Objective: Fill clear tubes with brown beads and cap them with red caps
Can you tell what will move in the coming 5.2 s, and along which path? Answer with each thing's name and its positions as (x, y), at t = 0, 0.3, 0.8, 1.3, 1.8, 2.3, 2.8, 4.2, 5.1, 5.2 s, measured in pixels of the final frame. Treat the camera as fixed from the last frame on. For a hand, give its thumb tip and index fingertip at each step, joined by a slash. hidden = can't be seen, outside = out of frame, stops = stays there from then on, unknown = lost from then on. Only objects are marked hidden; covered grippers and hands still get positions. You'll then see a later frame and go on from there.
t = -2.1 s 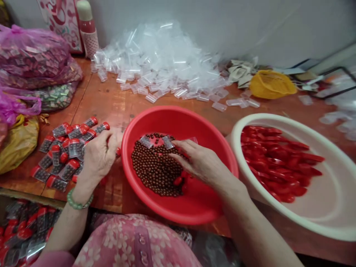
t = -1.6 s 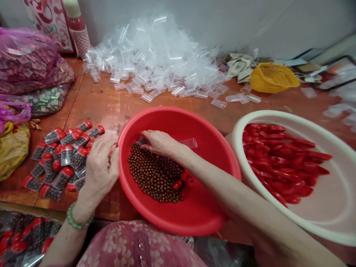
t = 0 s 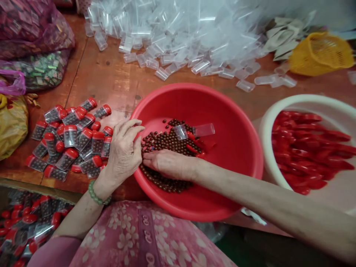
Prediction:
clear plastic tube: hidden (155, 164) (175, 155) (198, 152) (197, 155) (182, 147) (194, 145) (183, 144) (183, 142) (188, 141)
red cap: hidden hidden hidden hidden hidden hidden hidden (232, 122) (192, 140) (197, 137)
left hand: (137, 138)/(146, 130) (139, 137)/(147, 130) (164, 161)/(172, 132) (185, 161)/(190, 146) (185, 161)/(189, 150) (186, 155)/(189, 147) (193, 155)/(190, 148) (192, 154)/(190, 146) (195, 154)/(187, 143) (196, 157)/(191, 141)
right hand: (154, 166)/(147, 168) (154, 175)/(146, 171) (168, 169)/(155, 154) (186, 163)/(172, 140) (185, 164)/(178, 141) (172, 177)/(172, 139) (192, 150)/(189, 137) (216, 128)/(219, 121) (191, 145)/(181, 135) (194, 141)/(187, 131)

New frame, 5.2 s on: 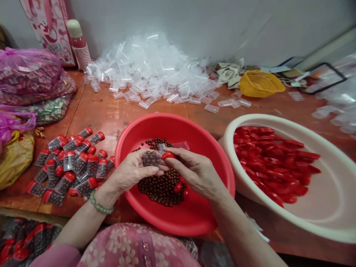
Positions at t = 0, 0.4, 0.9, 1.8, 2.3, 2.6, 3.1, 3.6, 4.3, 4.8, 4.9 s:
clear plastic tube: (151, 159) (155, 165) (155, 167) (157, 164) (156, 162) (154, 162) (154, 162) (152, 164) (151, 166) (149, 170) (148, 169)
red cap: (169, 156) (170, 150) (158, 152) (163, 151) (177, 147) (158, 151) (158, 154) (155, 156) (153, 157) (152, 158) (150, 159)
left hand: (165, 171)/(163, 159) (164, 179)/(169, 163) (167, 183)/(170, 168) (169, 176)/(167, 167) (168, 172)/(166, 163) (170, 170)/(170, 163) (161, 169)/(162, 168) (163, 168)/(160, 170) (161, 165)/(159, 169) (148, 147)/(158, 160) (149, 150)/(155, 159)
right hand: (167, 159)/(161, 151) (167, 152)/(164, 146) (157, 153)/(154, 151) (162, 153)/(158, 149) (173, 150)/(170, 145) (157, 153)/(155, 149) (158, 155)/(159, 153) (155, 161)/(155, 154) (147, 172)/(150, 148) (143, 172)/(147, 149) (143, 173)/(146, 150)

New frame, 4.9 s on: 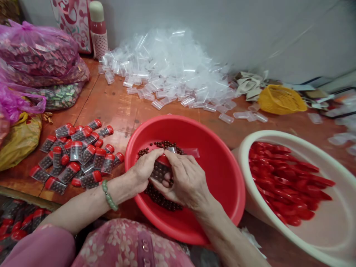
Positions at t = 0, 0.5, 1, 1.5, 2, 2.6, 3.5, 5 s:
clear plastic tube: (160, 171) (157, 167) (95, 144) hidden hidden hidden hidden hidden
clear plastic tube: (172, 150) (172, 149) (172, 149) hidden hidden (157, 168) (168, 163) (165, 158)
red cap: (164, 160) (160, 155) (100, 141) hidden hidden hidden hidden hidden
left hand: (162, 151)/(168, 161) (157, 149)/(166, 158) (104, 144)/(100, 136) (140, 156)/(142, 146) (140, 156)/(145, 149) (148, 159)/(156, 147) (183, 173)/(183, 155) (185, 168)/(178, 160)
right hand: (154, 174)/(163, 151) (153, 175)/(158, 147) (169, 153)/(175, 150) (179, 148)/(177, 150) (149, 179)/(147, 182) (157, 179)/(149, 162) (183, 170)/(169, 148) (196, 155)/(188, 147)

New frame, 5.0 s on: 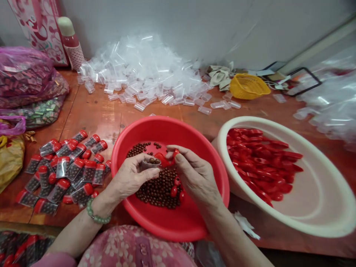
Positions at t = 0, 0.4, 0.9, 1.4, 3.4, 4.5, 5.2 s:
clear plastic tube: (149, 163) (148, 164) (153, 168) (151, 165) (145, 168) (78, 165) (80, 172)
clear plastic tube: (175, 152) (175, 152) (175, 152) (175, 152) (175, 152) (182, 149) (162, 151)
red cap: (175, 156) (161, 164) (164, 155) (173, 159) (144, 156) (84, 161) (81, 162)
left hand: (165, 172)/(160, 164) (163, 173)/(161, 166) (168, 177)/(164, 174) (165, 173)/(162, 170) (157, 167)/(160, 167) (82, 166)/(90, 160) (137, 165)/(139, 156)
right hand: (175, 156)/(168, 149) (160, 168)/(152, 151) (164, 159)/(159, 150) (173, 163)/(165, 154) (138, 176)/(142, 152) (186, 156)/(187, 155) (162, 157)/(163, 153)

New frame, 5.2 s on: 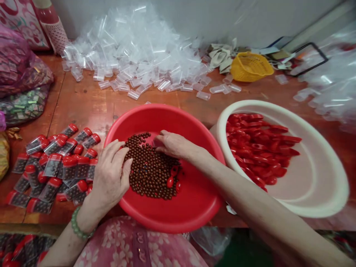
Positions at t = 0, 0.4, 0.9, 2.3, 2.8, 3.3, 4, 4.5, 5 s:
clear plastic tube: (156, 142) (153, 139) hidden (148, 157) (136, 156) (135, 159) (136, 157) (139, 158) (142, 159)
red cap: hidden hidden hidden (170, 141) (164, 144) (155, 161) (157, 156) (160, 149) (160, 146)
left hand: (128, 160)/(130, 150) (125, 159)/(130, 153) (122, 160)/(130, 149) (153, 165)/(155, 157) (147, 161)/(147, 154) (149, 161)/(144, 159) (158, 162)/(149, 157) (154, 170)/(153, 157) (156, 174)/(152, 155)
right hand: (157, 149)/(158, 144) (155, 142)/(154, 140) (131, 176)/(128, 178) (179, 151)/(174, 147) (166, 149)/(169, 151) (158, 164)/(151, 161) (154, 155)/(150, 150) (157, 142)/(153, 140) (159, 143)/(150, 135)

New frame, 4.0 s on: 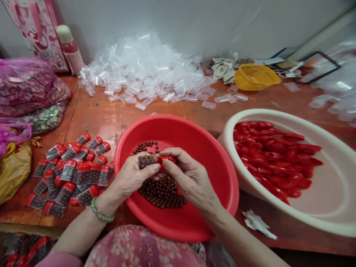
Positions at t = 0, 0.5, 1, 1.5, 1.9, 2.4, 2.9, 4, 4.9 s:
clear plastic tube: (147, 162) (149, 163) (152, 164) (155, 168) (154, 167) (154, 166) (153, 164) (149, 162) (146, 169)
red cap: (166, 161) (169, 155) (168, 152) (163, 151) (156, 153) (158, 154) (169, 157) (149, 153) (148, 160)
left hand: (167, 166)/(159, 163) (164, 173)/(162, 163) (166, 178)/(161, 160) (164, 177)/(165, 172) (166, 175)/(164, 170) (165, 174)/(162, 170) (160, 170)/(161, 167) (159, 169)/(160, 164) (155, 167)/(155, 172)
right hand: (163, 160)/(159, 156) (166, 149)/(161, 147) (168, 149)/(158, 143) (158, 155)/(158, 145) (154, 157)/(150, 149) (157, 155)/(153, 147) (167, 159)/(163, 153) (151, 153)/(153, 151) (142, 175)/(143, 153)

